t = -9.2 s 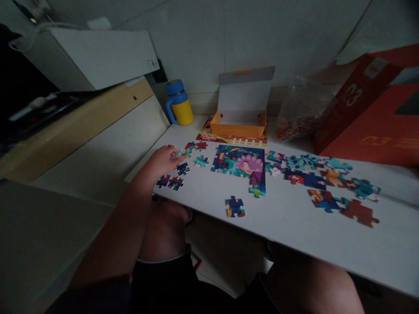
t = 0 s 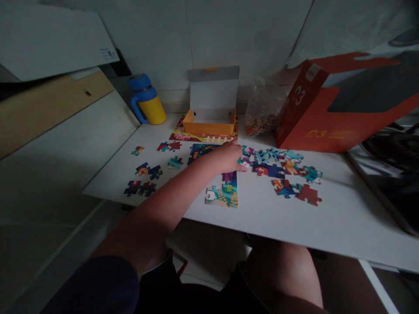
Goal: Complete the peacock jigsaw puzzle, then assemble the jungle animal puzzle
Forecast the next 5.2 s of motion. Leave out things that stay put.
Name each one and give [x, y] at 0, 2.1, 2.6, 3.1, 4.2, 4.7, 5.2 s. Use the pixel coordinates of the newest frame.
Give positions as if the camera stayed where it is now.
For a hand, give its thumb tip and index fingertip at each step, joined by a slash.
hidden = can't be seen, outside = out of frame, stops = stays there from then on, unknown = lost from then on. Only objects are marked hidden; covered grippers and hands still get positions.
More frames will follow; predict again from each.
white rabbit and purple puzzle piece: [244, 162] [206, 195] [203, 193] [199, 193] stops
teal puzzle piece with rabbit head: [312, 174] [312, 174] [312, 174] [320, 174] [183, 176] [188, 175] [190, 179]
left hand: [244, 170]/[240, 159] [210, 205]/[210, 200] [206, 201]/[209, 198] [200, 197]/[202, 190] [182, 177]/[181, 172] [187, 179]/[188, 171] [188, 182]/[192, 180]

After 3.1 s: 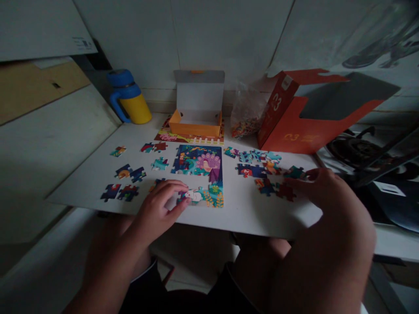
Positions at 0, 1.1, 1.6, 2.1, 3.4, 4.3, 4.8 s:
teal puzzle piece with rabbit head: [295, 173] [170, 178] [175, 177] [177, 181] stops
teal pond puzzle piece: [274, 157] [274, 157] [274, 157] [274, 157] [274, 157] [255, 154] [242, 152]
left hand: [187, 199]/[189, 192] [168, 179]/[167, 174] [174, 181]/[174, 173] [174, 184]/[179, 182] [166, 182]/[177, 180] [166, 185]/[175, 186] [167, 185]/[177, 186]
right hand: [290, 177]/[305, 179] [204, 185]/[209, 182] [205, 185]/[209, 184] [206, 185]/[210, 184] [280, 156]/[285, 154] unknown

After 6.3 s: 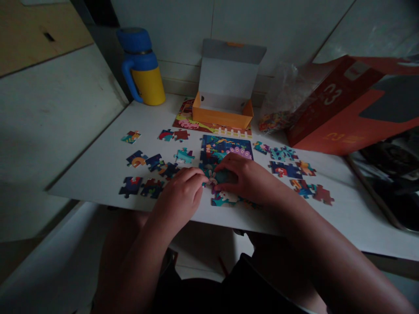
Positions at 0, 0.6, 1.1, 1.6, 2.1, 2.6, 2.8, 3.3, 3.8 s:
light teal puzzle piece: [185, 156] [185, 156] [185, 156] [184, 159] [185, 156] [220, 166] [229, 169] [232, 178] [233, 180]
left hand: [199, 183]/[209, 184] [200, 185]/[211, 185] [201, 185]/[213, 185] [188, 165]/[194, 157] [186, 163]/[181, 153] [213, 171]/[213, 163] [228, 177]/[231, 168] [220, 177]/[221, 180] [220, 178]/[221, 180]
right hand: [216, 186]/[214, 173] [222, 172]/[220, 169] [233, 167]/[224, 169] [244, 152]/[238, 153] [244, 152]/[237, 153] [231, 169]/[230, 156] [233, 176]/[231, 169] [233, 177]/[233, 173] [231, 179]/[232, 174]

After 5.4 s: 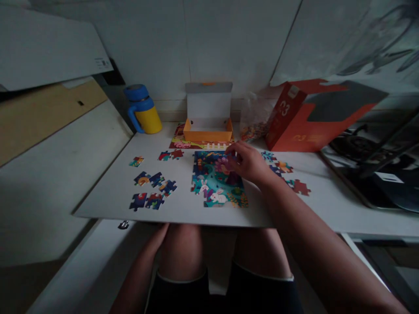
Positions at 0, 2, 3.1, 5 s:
right hand: [227, 160]/[226, 159] [234, 146]/[238, 158] [232, 143]/[240, 158] [295, 191]/[300, 183]

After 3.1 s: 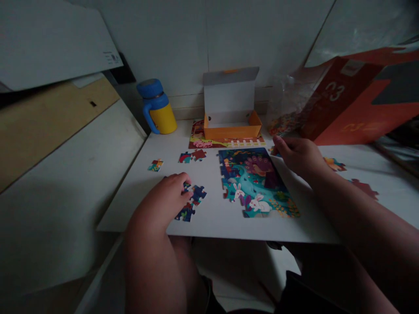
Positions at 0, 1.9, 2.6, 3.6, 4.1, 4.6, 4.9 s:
orange animal puzzle piece: [334, 164] [334, 164] [334, 160] [250, 177] [223, 190] [217, 192] [219, 191]
left hand: [190, 191]/[192, 187] [173, 184]/[173, 181] [190, 185]/[189, 182] [199, 193]/[203, 186] [227, 197]/[219, 182] [212, 197]/[224, 193] [212, 195]/[226, 195]
right hand: [270, 137]/[275, 155] [358, 193]/[359, 182] [331, 161]/[323, 156] [250, 176]/[247, 173] [238, 161]/[239, 164] [240, 161]/[248, 169] [240, 162]/[247, 170]

